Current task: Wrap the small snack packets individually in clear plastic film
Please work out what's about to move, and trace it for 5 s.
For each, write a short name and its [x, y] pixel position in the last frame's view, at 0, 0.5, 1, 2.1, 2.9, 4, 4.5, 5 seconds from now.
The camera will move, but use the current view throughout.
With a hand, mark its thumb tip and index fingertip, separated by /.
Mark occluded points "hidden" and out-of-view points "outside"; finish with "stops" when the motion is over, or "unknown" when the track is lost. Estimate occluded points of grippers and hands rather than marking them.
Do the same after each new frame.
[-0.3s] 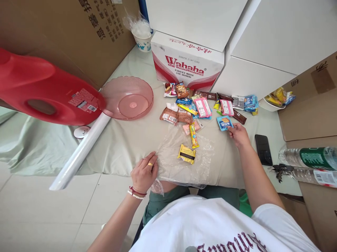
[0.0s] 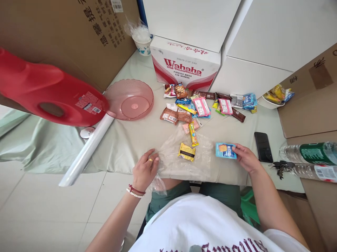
blue cracker packet: [226, 150] [211, 172] [200, 178] [214, 182] [210, 179] [184, 158] stops
clear plastic film sheet: [184, 154] [184, 154] [185, 155] [183, 159] [183, 158] [181, 159] stops
left hand: [156, 158]/[158, 156] [153, 161]/[162, 153] [159, 164]/[173, 156] [169, 169]/[161, 150] [173, 180]/[165, 150] [171, 180]/[166, 150] [171, 180]/[165, 151] [156, 160]/[156, 150]
right hand: [230, 148]/[229, 150] [218, 168]/[215, 168] [202, 176]/[202, 179] [218, 176]/[218, 176] [215, 180]/[216, 177] [182, 160]/[188, 151] [185, 163]/[183, 149] [196, 176]/[193, 170]

